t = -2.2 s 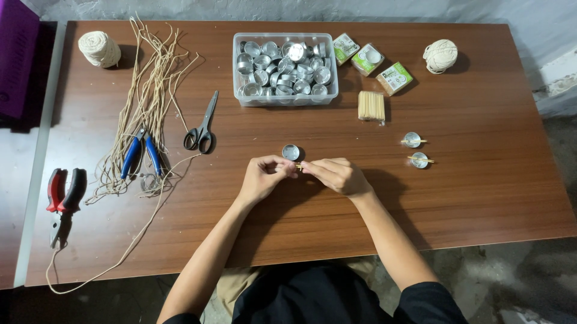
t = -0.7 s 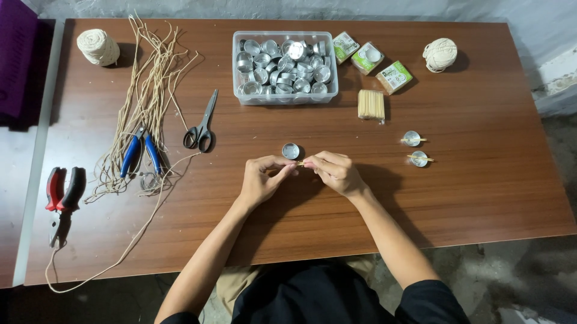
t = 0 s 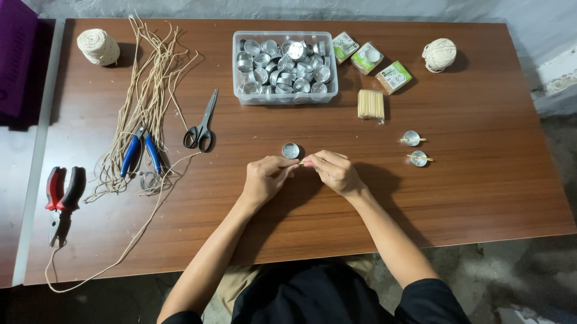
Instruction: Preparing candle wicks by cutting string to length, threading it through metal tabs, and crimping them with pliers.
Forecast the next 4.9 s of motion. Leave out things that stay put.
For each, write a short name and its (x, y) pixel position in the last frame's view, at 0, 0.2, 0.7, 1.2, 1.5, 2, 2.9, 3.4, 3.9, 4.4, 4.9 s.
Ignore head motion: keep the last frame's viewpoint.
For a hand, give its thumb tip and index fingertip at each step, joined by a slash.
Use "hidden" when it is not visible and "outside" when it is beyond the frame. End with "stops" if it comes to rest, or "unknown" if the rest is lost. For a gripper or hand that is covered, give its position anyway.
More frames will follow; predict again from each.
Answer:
left hand: (294, 165)/(297, 162) (295, 166)/(299, 164) (296, 167)/(298, 163) (297, 167)/(298, 163) (296, 166)/(297, 164) (292, 163)/(290, 167) (288, 164)/(287, 168) (291, 164)/(288, 168) (296, 169)/(297, 164) stops
right hand: (305, 160)/(303, 160) (305, 161)/(304, 161) (305, 161)/(303, 161) (304, 161)/(303, 160) (303, 162)/(301, 160) (299, 169)/(298, 161) (297, 172)/(298, 155) (302, 162)/(301, 162) (306, 161)/(304, 162) stops

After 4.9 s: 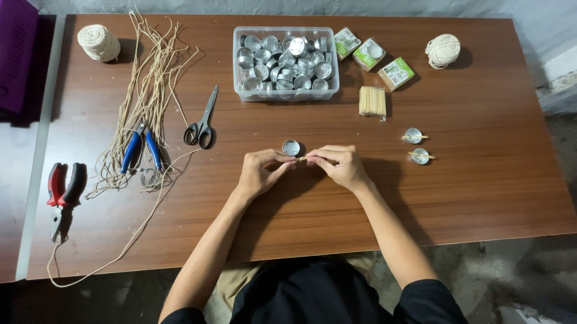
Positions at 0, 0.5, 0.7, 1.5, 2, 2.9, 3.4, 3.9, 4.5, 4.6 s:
left hand: (293, 163)/(294, 161) (289, 165)/(286, 161) (290, 167)/(289, 164) (291, 169)/(290, 167) (291, 167)/(289, 166) (292, 170)/(289, 164) (291, 172)/(289, 164) (281, 179)/(276, 162) (178, 160)/(170, 152) (165, 159)/(164, 155)
right hand: (307, 157)/(306, 158) (305, 158)/(302, 157) (305, 158)/(302, 157) (305, 163)/(303, 162) (305, 165)/(304, 163) (305, 166)/(305, 164) (306, 166)/(305, 163) (307, 168)/(307, 162) stops

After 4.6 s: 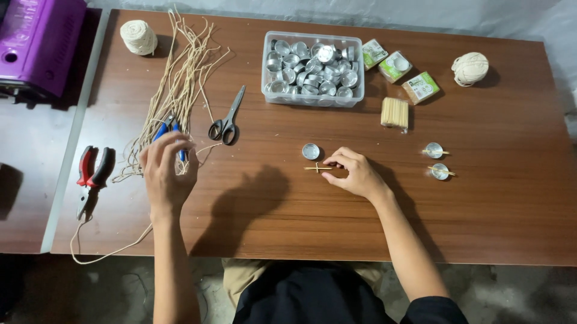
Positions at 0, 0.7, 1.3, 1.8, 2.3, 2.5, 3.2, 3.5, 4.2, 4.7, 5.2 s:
blue-handled cutters: (169, 130) (169, 130) (169, 130) (169, 130) (169, 130) (169, 134) (155, 103) (296, 152) (344, 155) stops
left hand: (192, 150)/(192, 145) (173, 162)/(167, 161) (179, 151)/(178, 150) (164, 164)/(162, 160) (154, 152)/(148, 149) (158, 152)/(148, 149) (149, 119)/(144, 119) (282, 165)/(278, 158) (209, 160)/(212, 145) (179, 176)/(166, 165) (171, 149)/(182, 150)
right hand: (324, 175)/(326, 165) (322, 175)/(323, 164) (323, 175)/(323, 164) (322, 175)/(323, 165) (322, 175)/(322, 165) (322, 175)/(322, 164) (323, 172)/(323, 156) (340, 177)/(323, 142) (357, 151)/(326, 144) stops

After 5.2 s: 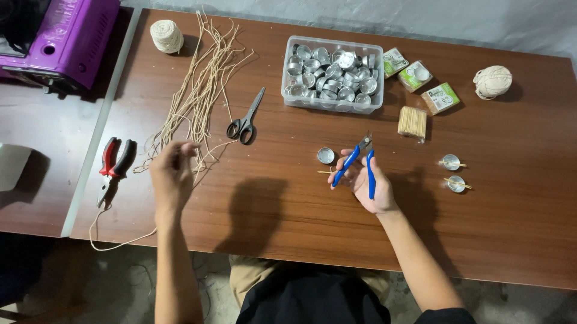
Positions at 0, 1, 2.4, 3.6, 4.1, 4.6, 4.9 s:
blue-handled cutters: (360, 159) (345, 170) (352, 167) (346, 168) stops
small coil of thin wire: (181, 159) (291, 141) (317, 159) (313, 160) stops
left hand: (190, 145)/(201, 146) (304, 128)/(308, 128) (326, 145)/(329, 147) (332, 147)/(337, 145) (331, 150)/(338, 146) (330, 148)/(337, 143) (327, 147)/(333, 144)
right hand: (373, 158)/(343, 151) (340, 178)/(335, 164) (341, 172)/(351, 159) (339, 172)/(336, 164) (343, 169)/(335, 175) (340, 168)/(333, 186) (336, 171)/(334, 189)

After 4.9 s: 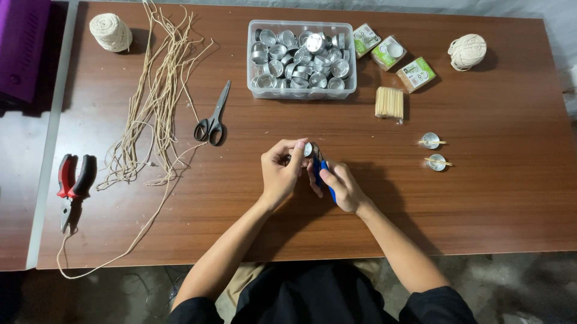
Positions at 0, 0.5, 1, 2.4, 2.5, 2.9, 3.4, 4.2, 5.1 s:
right hand: (312, 170)/(313, 189) (313, 170)/(310, 187) (316, 168)/(311, 183) (323, 163)/(314, 176) (323, 162)/(315, 176) (320, 160)/(317, 180) stops

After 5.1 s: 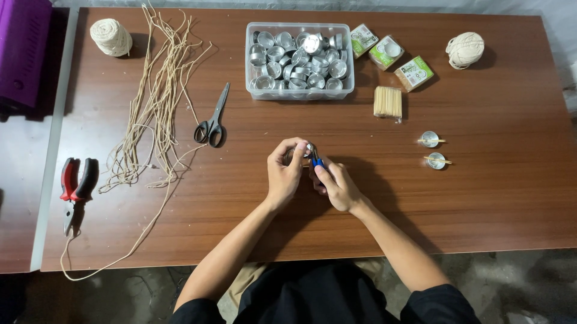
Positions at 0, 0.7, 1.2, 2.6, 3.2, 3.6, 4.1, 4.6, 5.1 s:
blue-handled cutters: (317, 164) (317, 165) (320, 169) (327, 161) (328, 157) (323, 161) stops
left hand: (303, 142)/(307, 140) (304, 143)/(309, 145) (303, 144)/(308, 146) (308, 149)/(310, 153) (310, 151)/(310, 149) (310, 147)/(313, 150) stops
right hand: (316, 163)/(313, 179) (318, 165)/(310, 180) (323, 162)/(312, 180) (319, 164)/(328, 153) (319, 160)/(331, 148) (314, 167)/(324, 153) (318, 166)/(319, 158) (315, 166)/(313, 167) (317, 165)/(315, 170)

